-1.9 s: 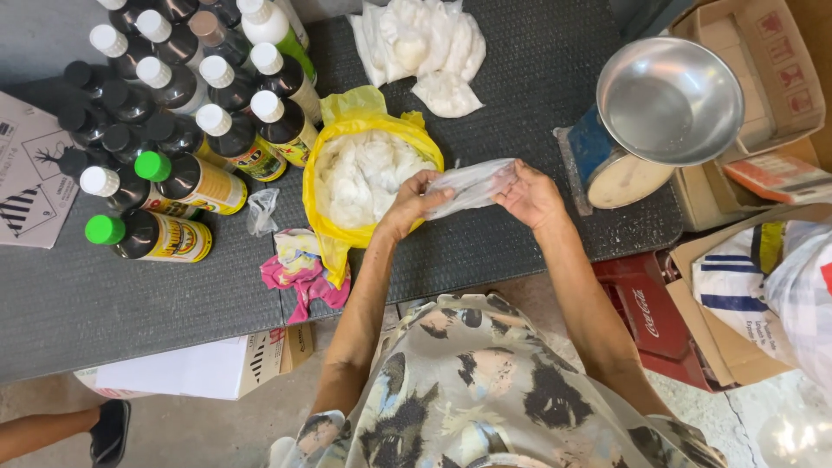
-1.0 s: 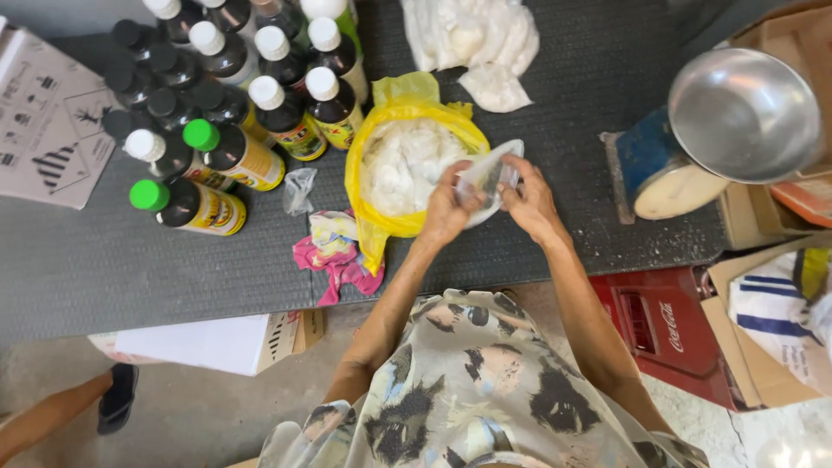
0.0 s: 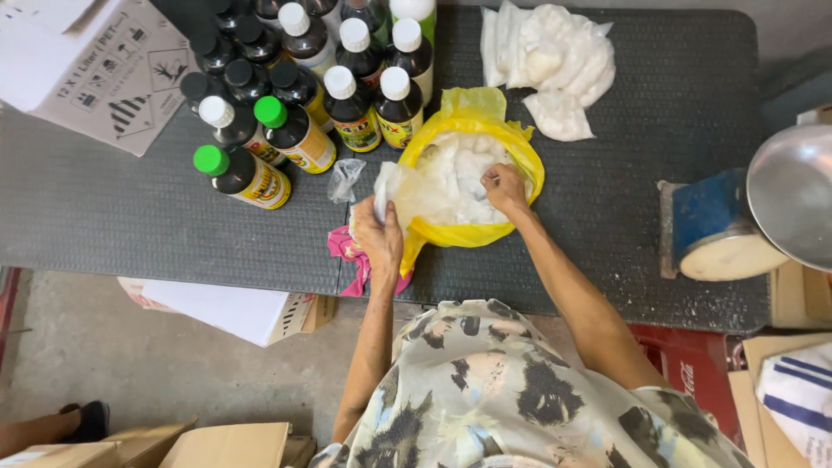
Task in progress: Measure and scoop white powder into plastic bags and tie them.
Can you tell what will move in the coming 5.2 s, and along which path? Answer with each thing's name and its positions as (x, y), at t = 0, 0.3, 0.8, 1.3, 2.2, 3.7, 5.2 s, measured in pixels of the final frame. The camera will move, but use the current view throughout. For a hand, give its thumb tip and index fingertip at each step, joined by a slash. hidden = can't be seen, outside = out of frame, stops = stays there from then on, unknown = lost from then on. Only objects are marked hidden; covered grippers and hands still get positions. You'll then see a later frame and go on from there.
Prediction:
thin translucent plastic bag: (411, 195) (383, 171) (374, 187) (522, 168) (534, 163) (682, 322) (701, 402)
left hand: (390, 205)/(383, 198) (370, 187)/(357, 181) (367, 201)/(356, 195) (463, 208)/(453, 177) (528, 150)/(536, 140) (695, 303)/(685, 300) (665, 367)/(655, 356)
right hand: (483, 180)/(488, 176) (487, 179)/(491, 173) (476, 176)/(478, 181) (550, 182)/(555, 169) (579, 208)/(586, 190) (724, 365)/(721, 346) (795, 432)/(797, 427)

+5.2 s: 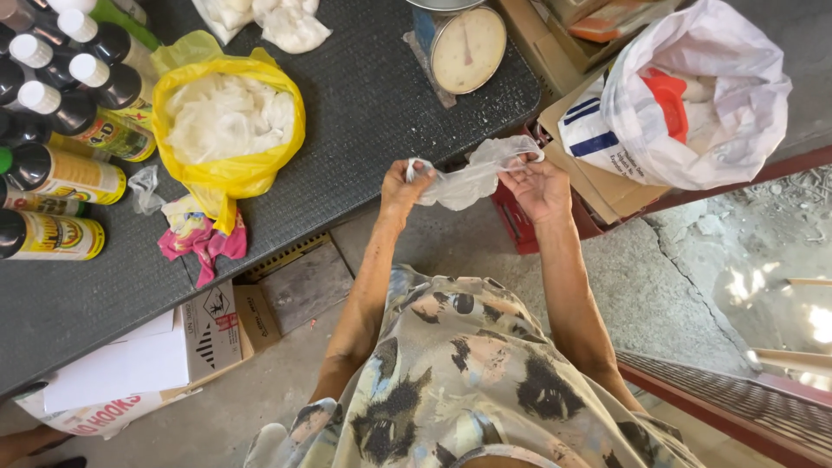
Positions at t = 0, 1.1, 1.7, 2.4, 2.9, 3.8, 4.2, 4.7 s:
thin translucent plastic bag: (468, 179) (476, 198) (563, 205) (765, 66) (749, 121) outside outside (667, 67)
red plastic scoop: (667, 101) (667, 101) (667, 101) (667, 101) (667, 101) (636, 141) (652, 153) (648, 195)
white sack of powder with blue stripes: (689, 101) (689, 101) (689, 101) (689, 101) (689, 101) (689, 101) (689, 101) (699, 149)
left hand: (429, 167)/(423, 165) (435, 161)/(441, 162) (524, 180)/(524, 186) outside/(746, 6) (729, 88)/(727, 81) outside outside (706, 66)/(679, 49)
right hand: (531, 161)/(530, 156) (535, 177)/(530, 169) (637, 174)/(640, 167) outside (820, 129)/(805, 129) (694, 159)/(707, 152) (733, 137)/(748, 132) (708, 184)/(706, 191)

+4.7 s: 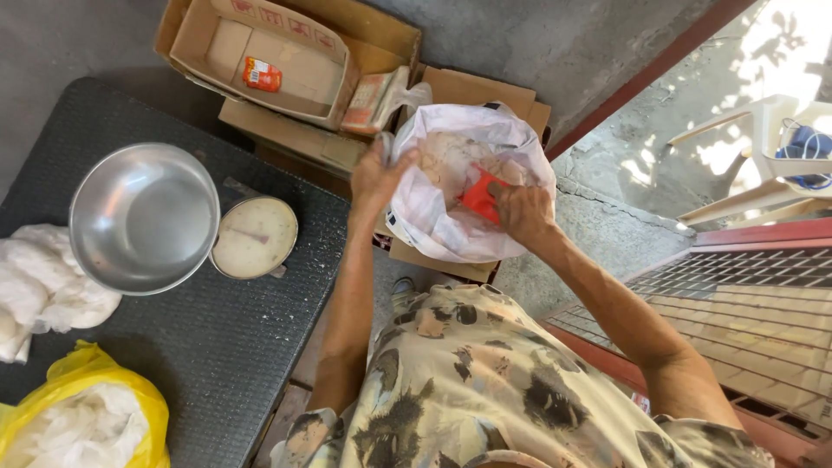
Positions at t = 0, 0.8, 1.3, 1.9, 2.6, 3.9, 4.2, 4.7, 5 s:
thin translucent plastic bag: (387, 162) (384, 171) (397, 187) (400, 197) hidden (463, 134) (520, 137) (481, 204) (476, 210)
red plastic scoop: (484, 195) (477, 190) (474, 196) (469, 189) (461, 179) (590, 174) (563, 192) (529, 199) (511, 206)
white sack of powder with blue stripes: (471, 182) (483, 189) (498, 198) (497, 200) (462, 180) stops
left hand: (410, 148)/(384, 138) (434, 164)/(423, 149) (468, 182)/(461, 170) (467, 193)/(458, 178) (396, 154)/(382, 140) (481, 101)/(477, 87) (564, 155)/(560, 132) (451, 188)/(454, 178) (451, 185)/(460, 171)
right hand: (501, 198)/(506, 200) (473, 205)/(484, 191) (470, 197)/(480, 189) (467, 190)/(476, 179) (479, 196)/(487, 188) (613, 203)/(636, 197) (564, 197)/(579, 186) (550, 201)/(527, 183) (528, 200)/(504, 189)

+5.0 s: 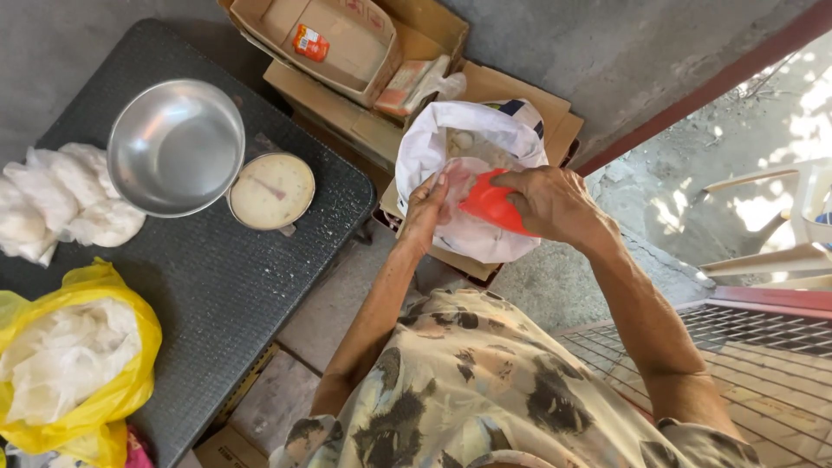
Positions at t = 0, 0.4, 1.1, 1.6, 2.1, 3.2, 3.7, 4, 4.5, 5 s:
thin translucent plastic bag: (465, 202) (447, 196) (425, 159) (463, 149) (398, 116) (415, 140) (425, 135) (408, 139) (409, 156) (409, 152)
red plastic scoop: (494, 202) (496, 190) (471, 180) (467, 174) (465, 169) (481, 160) (445, 143) (422, 134) (512, 188) (460, 201)
left hand: (446, 171)/(460, 161) (421, 165)/(439, 156) (391, 124)/(417, 116) (449, 102)/(477, 97) (366, 66)/(408, 55) (389, 88)/(415, 77) (382, 100)/(406, 87) (372, 104)/(392, 92) (354, 117)/(373, 103) (354, 121)/(373, 108)
right hand: (513, 201)/(493, 185) (536, 200)/(538, 174) (495, 198)/(508, 188) (491, 208)/(503, 207) (478, 185)/(487, 180) (535, 206)/(549, 203) (502, 155)/(501, 161) (482, 162)/(485, 151) (549, 202)/(554, 200) (505, 161)/(531, 135)

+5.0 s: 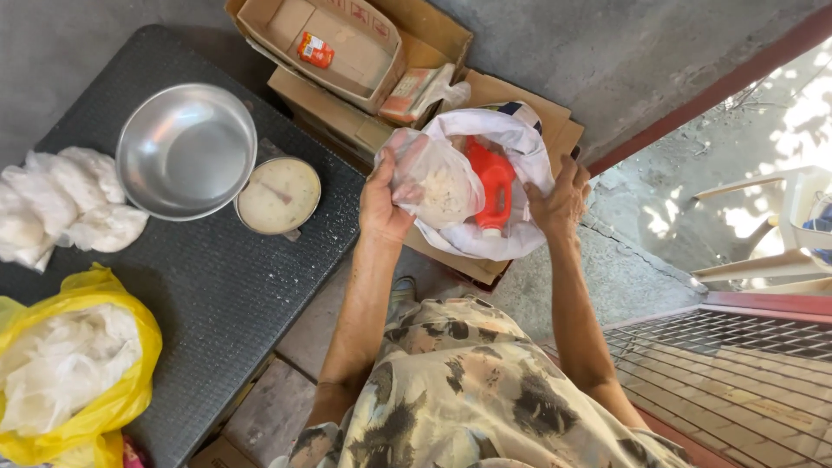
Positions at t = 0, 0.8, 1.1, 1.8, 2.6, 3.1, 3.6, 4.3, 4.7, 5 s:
thin translucent plastic bag: (438, 179) (453, 183) (486, 150) (497, 162) (493, 160) (490, 165) (487, 208) (515, 144) (495, 160) (469, 145)
left hand: (385, 149)/(403, 135) (418, 139)/(437, 127) (422, 61)/(445, 41) (467, 114)/(466, 94) (439, 114)/(450, 69) (407, 126)/(428, 92) (503, 178)/(503, 140) (549, 53)/(557, 28) (514, 69)/(525, 60) (466, 48)/(467, 14)
right hand: (527, 186)/(554, 161) (485, 177)/(479, 168) (571, 95)/(563, 91) (573, 130)/(572, 101) (596, 102)/(584, 84) (585, 110)/(583, 93) (485, 146)/(468, 117) (547, 170)/(546, 149) (541, 178)/(539, 159) (472, 210)/(481, 138)

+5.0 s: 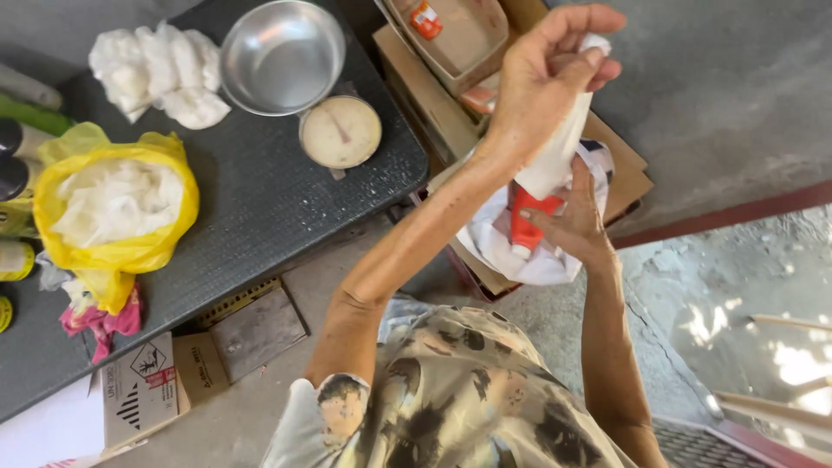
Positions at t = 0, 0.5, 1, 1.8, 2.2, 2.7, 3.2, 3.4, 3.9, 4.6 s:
thin translucent plastic bag: (556, 143) (391, 63) outside outside outside (268, 8) (261, 11) (262, 10) (283, 29) (282, 32)
left hand: (598, 53)/(614, 22) outside outside outside outside (258, 8)/outside outside outside (227, 2)/(243, 11) outside
right hand: (524, 215)/(565, 154) (398, 130)/(425, 82) (284, 29)/outside (297, 45)/(304, 10) (340, 46)/(345, 11) (373, 52)/(381, 30) outside outside outside outside/(311, 10)

